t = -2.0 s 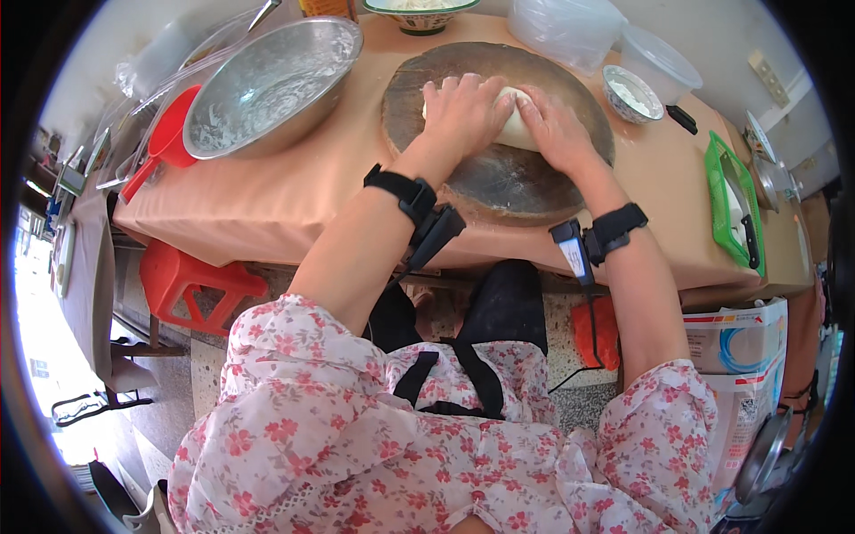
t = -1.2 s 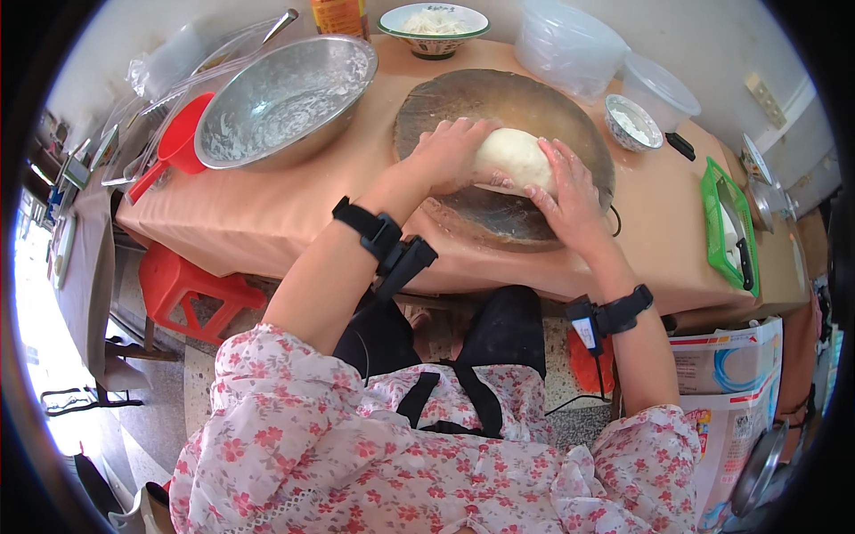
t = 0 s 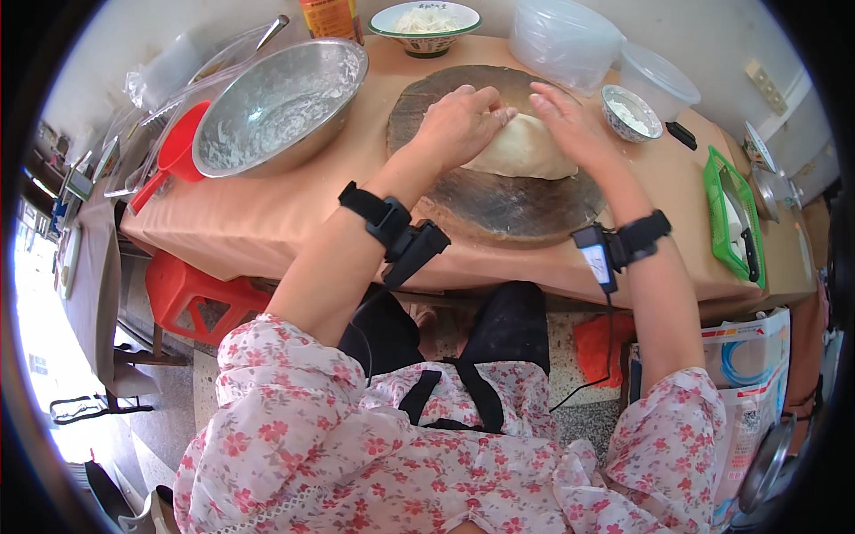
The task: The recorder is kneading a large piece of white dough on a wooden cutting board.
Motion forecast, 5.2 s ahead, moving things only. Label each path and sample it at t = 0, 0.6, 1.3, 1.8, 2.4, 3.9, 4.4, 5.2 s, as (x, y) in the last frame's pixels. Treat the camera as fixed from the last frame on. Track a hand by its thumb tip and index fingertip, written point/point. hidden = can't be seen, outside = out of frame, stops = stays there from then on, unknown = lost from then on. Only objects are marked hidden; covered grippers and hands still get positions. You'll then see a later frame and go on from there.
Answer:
large piece of white dough: (514, 146) (493, 185) (506, 149) (504, 153) (491, 187) (497, 193) (515, 123) (518, 174)
left hand: (507, 120)/(491, 108) (503, 208)/(504, 173) (510, 105)/(495, 112) (505, 125)/(498, 123) (506, 183)/(505, 163) (459, 209)/(491, 160) (511, 124)/(505, 88) (498, 228)/(510, 170)
right hand: (532, 102)/(528, 91) (519, 220)/(520, 179) (522, 109)/(517, 109) (519, 131)/(518, 123) (518, 186)/(520, 152) (550, 223)/(526, 173) (559, 128)/(548, 95) (539, 242)/(555, 186)

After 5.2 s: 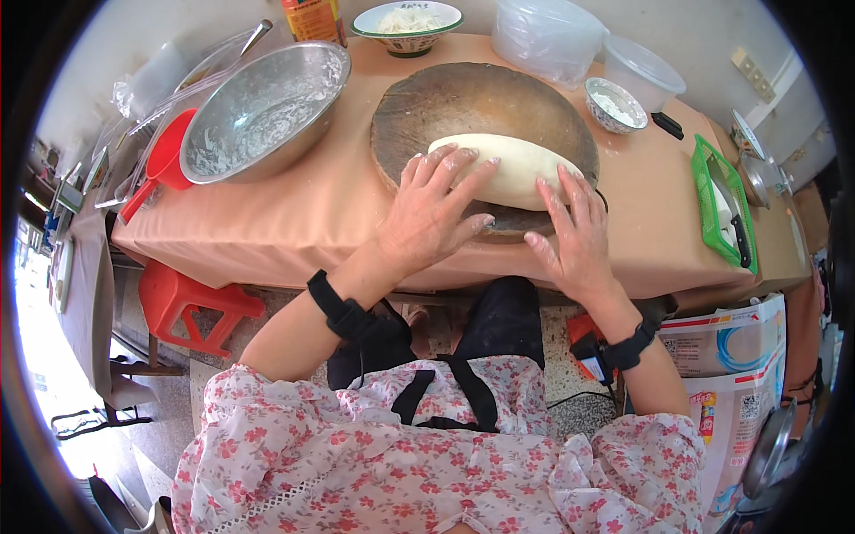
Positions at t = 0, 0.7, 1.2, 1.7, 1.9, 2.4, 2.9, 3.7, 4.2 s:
large piece of white dough: (505, 170) (513, 125) (510, 134) (495, 187) (492, 190) (505, 152) (493, 187) (500, 141) (498, 158)
left hand: (486, 224)/(496, 166) (521, 97)/(500, 79) (516, 122)/(503, 104) (493, 205)/(497, 161) (511, 213)/(508, 166) (508, 115)/(493, 114) (497, 213)/(497, 171) (506, 107)/(483, 95) (498, 150)/(483, 129)
right hand: (528, 236)/(543, 180) (531, 94)/(523, 87) (532, 119)/(525, 109) (524, 214)/(535, 167) (517, 222)/(527, 174) (522, 120)/(529, 116) (523, 213)/(533, 172) (510, 103)/(509, 98) (518, 143)/(521, 130)

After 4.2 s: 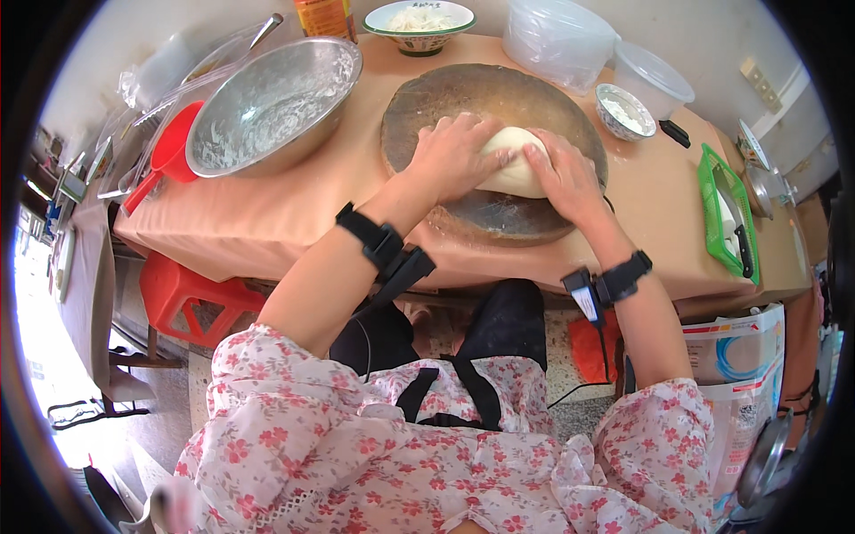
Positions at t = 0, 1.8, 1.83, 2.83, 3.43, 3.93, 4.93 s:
large piece of white dough: (508, 162) (487, 148) (488, 143) (494, 140) (487, 177) (503, 133) (500, 164)
left hand: (508, 153)/(493, 132) (497, 165)/(487, 121) (499, 153)/(488, 116) (495, 146)/(492, 116) (486, 223)/(494, 166) (522, 121)/(501, 90) (502, 179)/(507, 139)
right hand: (528, 147)/(531, 134) (499, 168)/(503, 127) (501, 152)/(504, 116) (508, 141)/(508, 112) (512, 218)/(520, 170) (520, 106)/(520, 96) (528, 176)/(530, 144)

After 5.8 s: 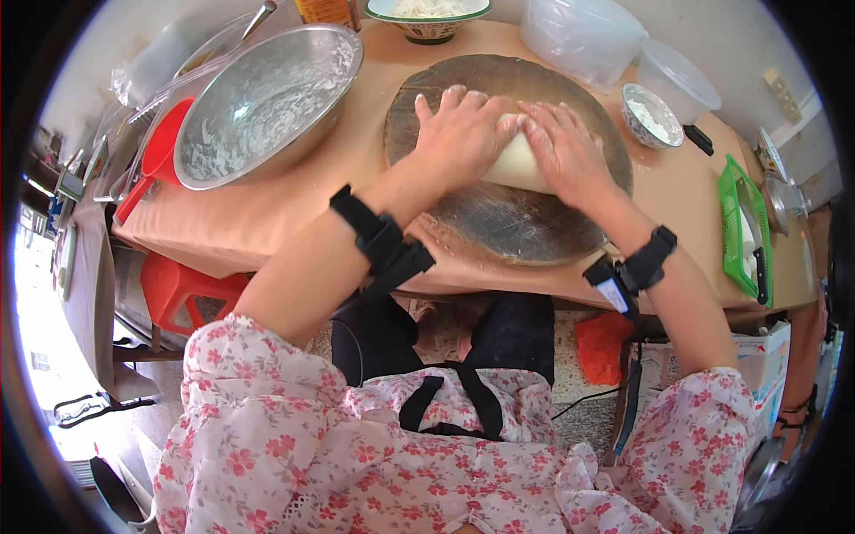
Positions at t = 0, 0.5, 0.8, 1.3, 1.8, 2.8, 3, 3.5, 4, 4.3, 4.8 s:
large piece of white dough: (512, 158) (508, 133) (512, 152) (508, 216) (551, 128) (551, 187) (550, 169) (548, 125) (549, 142) (527, 199) (524, 195)
left hand: (516, 126)/(504, 105) (507, 85)/(486, 71) (508, 129)/(502, 115) (459, 234)/(502, 183) (520, 137)/(546, 95) (529, 255)/(564, 195) (549, 229)/(566, 158) (567, 102)/(539, 72) (553, 148)/(537, 111) (497, 236)/(522, 178) (530, 185)/(520, 153)
right hand: (525, 132)/(525, 106) (521, 89)/(528, 81) (528, 132)/(527, 120) (548, 252)/(555, 203) (594, 148)/(590, 109) (569, 247)/(577, 202) (568, 211)/(574, 165) (567, 86)/(563, 87) (571, 134)/(570, 112) (556, 240)/(560, 197) (543, 193)/(552, 153)

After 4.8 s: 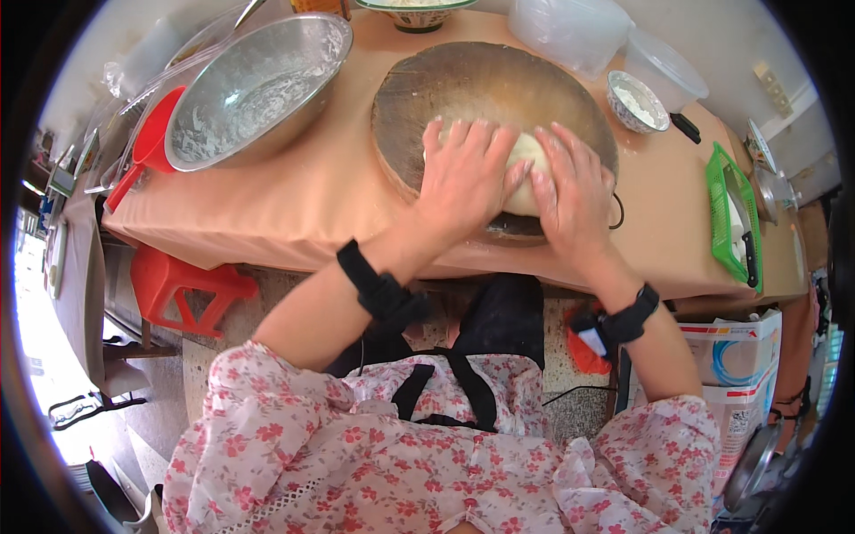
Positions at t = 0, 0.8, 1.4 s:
large piece of white dough: (514, 174) (514, 171) (489, 155)
left hand: (520, 164)/(510, 133) (514, 175)/(512, 138) (460, 179)/(472, 113)
right hand: (533, 171)/(542, 133) (539, 174)/(543, 142) (511, 190)/(515, 131)

